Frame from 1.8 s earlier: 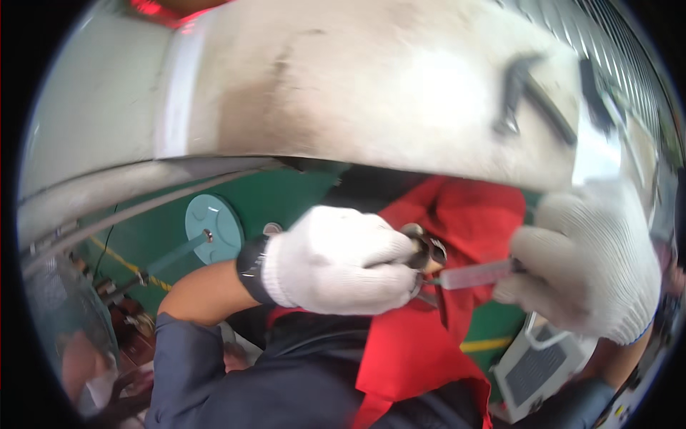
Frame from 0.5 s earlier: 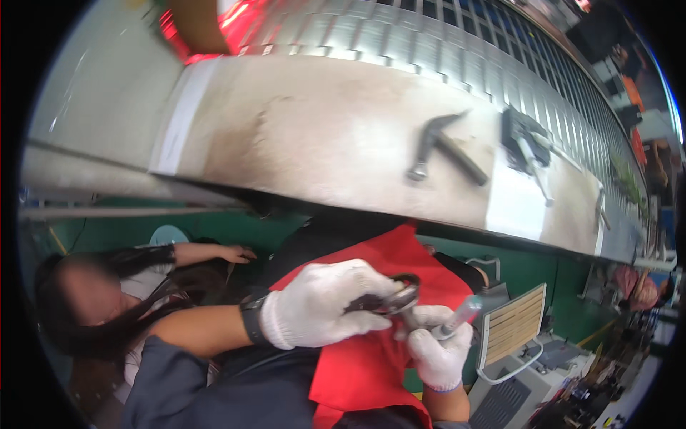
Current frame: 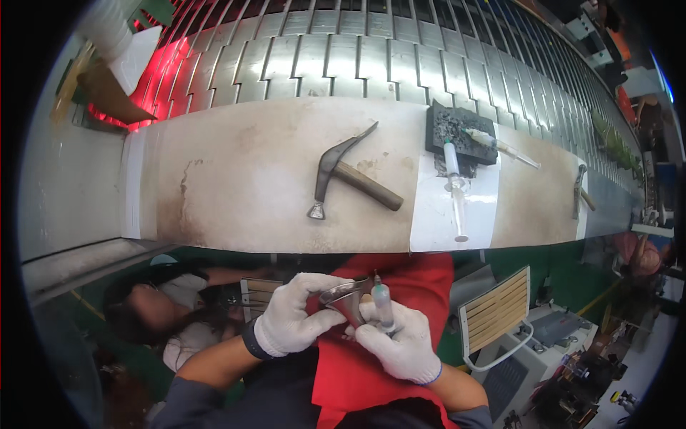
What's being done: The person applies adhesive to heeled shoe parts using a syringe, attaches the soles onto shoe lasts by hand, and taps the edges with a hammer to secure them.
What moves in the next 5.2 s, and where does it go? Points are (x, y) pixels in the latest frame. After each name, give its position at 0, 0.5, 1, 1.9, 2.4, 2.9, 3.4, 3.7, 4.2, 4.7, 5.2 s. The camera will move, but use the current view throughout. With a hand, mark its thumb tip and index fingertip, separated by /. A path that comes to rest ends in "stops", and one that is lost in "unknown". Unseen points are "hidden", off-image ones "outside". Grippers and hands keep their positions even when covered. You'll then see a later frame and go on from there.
metallic high-heeled sandal: (345, 299) (334, 300) (358, 286) (340, 279) (340, 279) (340, 279) (340, 298) (397, 307) (385, 320) (395, 335) (398, 336)
clear syringe with green needle hub: (383, 306) (437, 178) (439, 188) stops
flat metal pry tool with red grip: hidden hidden hidden hidden hidden hidden (384, 293) (431, 268) (481, 355) (433, 365) (430, 364)
left hand: (340, 311)/(339, 278) (320, 307)/(314, 284) (343, 284)/(351, 261) (262, 209)/(260, 196) (303, 213)/(302, 201) (313, 242)/(310, 230) (337, 314)/(310, 268) (381, 327)/(371, 274) (384, 343)/(387, 289) (390, 360)/(400, 308) (392, 363)/(403, 312)
right hand: (356, 328)/(355, 313) (443, 199)/(456, 176) (349, 213)/(356, 189) (340, 199)/(349, 183) (344, 202)/(353, 186) (366, 240)/(374, 221) (389, 304)/(389, 299) (425, 297)/(423, 286) (455, 362)/(463, 324) (447, 384)/(449, 360) (451, 377)/(456, 364)

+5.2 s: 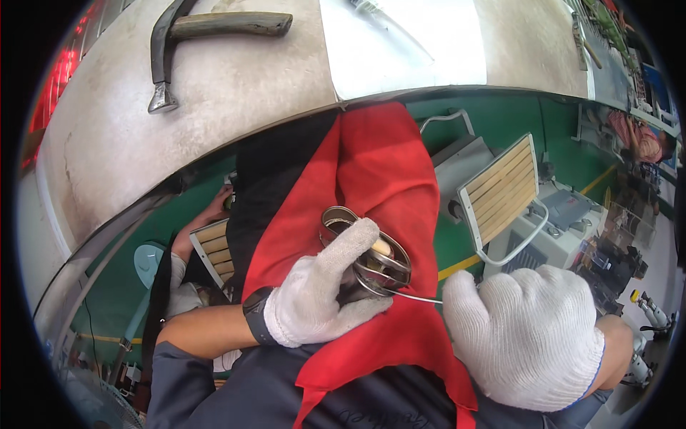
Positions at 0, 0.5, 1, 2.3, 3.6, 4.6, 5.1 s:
metallic high-heeled sandal: (375, 257) (384, 254) (390, 256) (380, 248) (375, 247) (348, 236) (321, 220)
clear syringe with green needle hub: (371, 9) (371, 9) (371, 9) (371, 9) (371, 9) (371, 9) outside
flat metal pry tool with red grip: (434, 301) (434, 294) (436, 284) (430, 284) (414, 274) (140, 63) (131, 75)
left hand: (378, 299)/(368, 219) (397, 294)/(396, 208) (398, 287)/(396, 204) (405, 287)/(412, 215) (399, 295)/(418, 232) (362, 269)/(318, 183) (336, 252)/(272, 185)
right hand: (472, 319)/(477, 297) (479, 318)/(474, 282) (471, 308)/(479, 289) (470, 312)/(479, 296) (446, 313)/(457, 290) (167, 63)/(180, 53) (365, 11)/outside

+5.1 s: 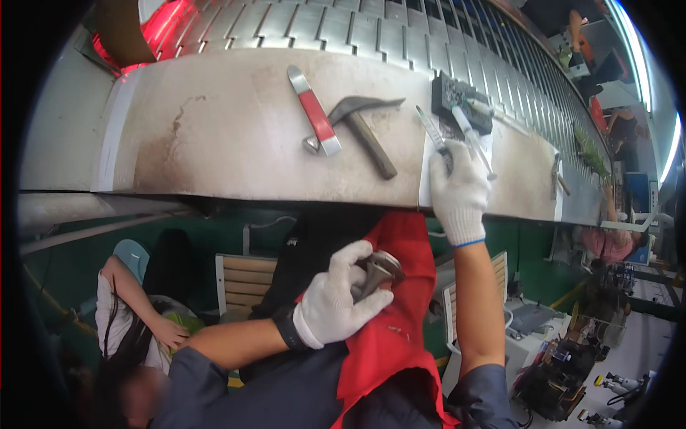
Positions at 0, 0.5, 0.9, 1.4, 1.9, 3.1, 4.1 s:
metallic high-heeled sandal: (376, 272) (381, 273) (393, 286) (416, 287) (407, 285) (409, 286) (404, 264)
clear syringe with green needle hub: (437, 139) (445, 257) (450, 313) (460, 319) (455, 319) (456, 304) (441, 285)
left hand: (385, 293)/(361, 239) (389, 294)/(378, 258) (388, 316)/(388, 281) (418, 310)/(406, 274) (405, 323)/(415, 288) (407, 321)/(422, 284) (386, 270)/(410, 252)
right hand: (436, 155)/(448, 142) (445, 283)/(443, 252) (472, 334)/(463, 306) (486, 342)/(476, 316) (482, 344)/(469, 321) (491, 331)/(472, 301) (450, 309)/(459, 277)

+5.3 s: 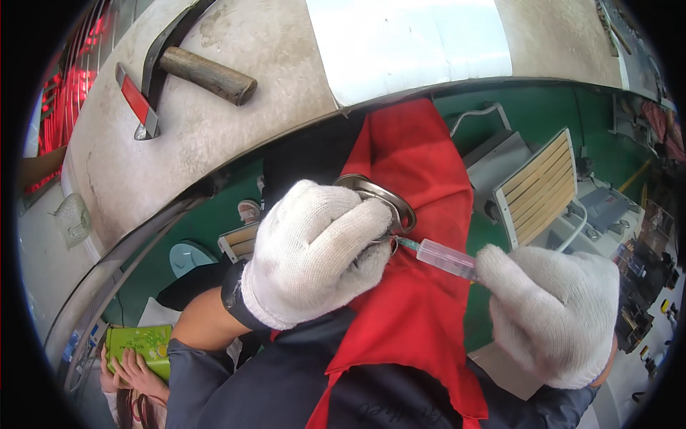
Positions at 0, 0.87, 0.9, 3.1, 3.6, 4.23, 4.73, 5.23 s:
metallic high-heeled sandal: (386, 211) (394, 204) (392, 204) (394, 188) (393, 185) (394, 181) (400, 190) (401, 233)
clear syringe with green needle hub: (452, 262) (457, 267) (455, 265) (451, 253) (449, 252) (448, 247) (516, 148) (415, 183)
left hand: (370, 233)/(389, 205) (369, 237)/(400, 209) (369, 238)/(402, 209) (376, 220)/(409, 191) (377, 218)/(409, 186) (378, 214)/(410, 184) (380, 226)/(405, 193) (401, 268)/(384, 235)
right hand: (512, 299)/(492, 256) (513, 304)/(494, 264) (512, 303)/(494, 265) (507, 297)/(487, 250) (497, 298)/(479, 247) (499, 290)/(479, 245) (459, 240)/(484, 179) (401, 252)/(419, 203)

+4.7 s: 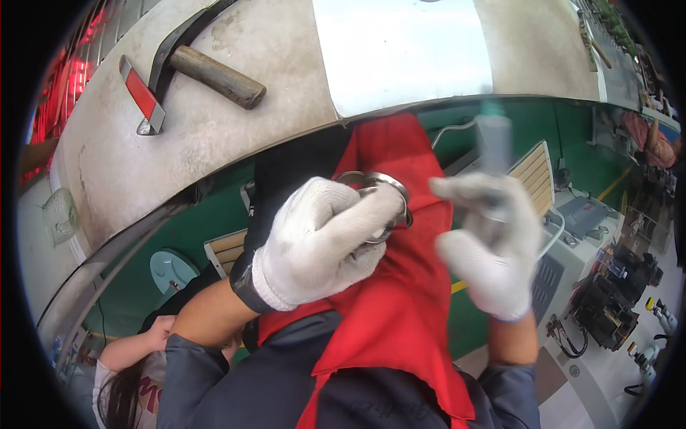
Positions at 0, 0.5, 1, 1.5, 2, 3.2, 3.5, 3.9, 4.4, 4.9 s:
metallic high-heeled sandal: (388, 195) (389, 235) (397, 238) (384, 234) (407, 231) (414, 223) (415, 223) (418, 225) (415, 226) (411, 227)
clear syringe with green needle hub: (494, 156) (402, 189) (395, 194) (408, 195) (501, 228) (475, 260) (476, 259) (511, 224) (463, 227) (459, 220)
left hand: (368, 230)/(395, 196) (388, 269)/(374, 236) (395, 275)/(387, 245) (381, 284)/(383, 245) (434, 263)/(437, 249) (440, 264)/(440, 227) (437, 264)/(439, 230) (448, 267)/(442, 247) (451, 272)/(436, 254) (446, 273)/(433, 256)
right hand: (444, 239)/(465, 184) (390, 252)/(406, 207) (408, 244)/(412, 205) (401, 257)/(408, 225) (497, 270)/(506, 209) (517, 294)/(498, 254) (512, 292)/(499, 247) (508, 250)/(506, 216) (456, 236)/(449, 216) (449, 226)/(456, 217)

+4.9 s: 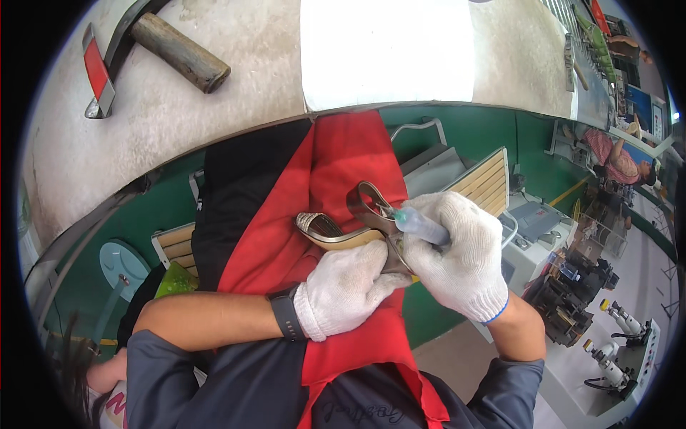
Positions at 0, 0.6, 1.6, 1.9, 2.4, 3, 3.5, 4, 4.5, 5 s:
metallic high-heeled sandal: (371, 230) (364, 233) (347, 211) (343, 222) (338, 217) (332, 218) (327, 218) (325, 190) (337, 191) (347, 193)
clear syringe with green needle hub: (422, 226) (406, 232) (404, 204) (393, 211) (407, 207) (383, 197) (370, 181) (423, 190) (393, 236) (390, 236)
left hand: (405, 278)/(391, 260) (398, 278)/(387, 259) (358, 251)/(340, 225) (351, 253)/(342, 226) (339, 250)/(328, 221) (337, 251)/(326, 222) (319, 235)/(331, 181) (306, 202)/(320, 180) (315, 211)/(332, 195) (325, 214)/(337, 204)
right hand: (411, 231)/(420, 223) (398, 235)/(414, 225) (361, 224)/(366, 188) (370, 222)/(371, 190) (361, 231)/(360, 193) (364, 212)/(361, 184) (354, 205)/(351, 190) (423, 230)/(439, 173) (428, 274)/(416, 240) (424, 278)/(417, 234)

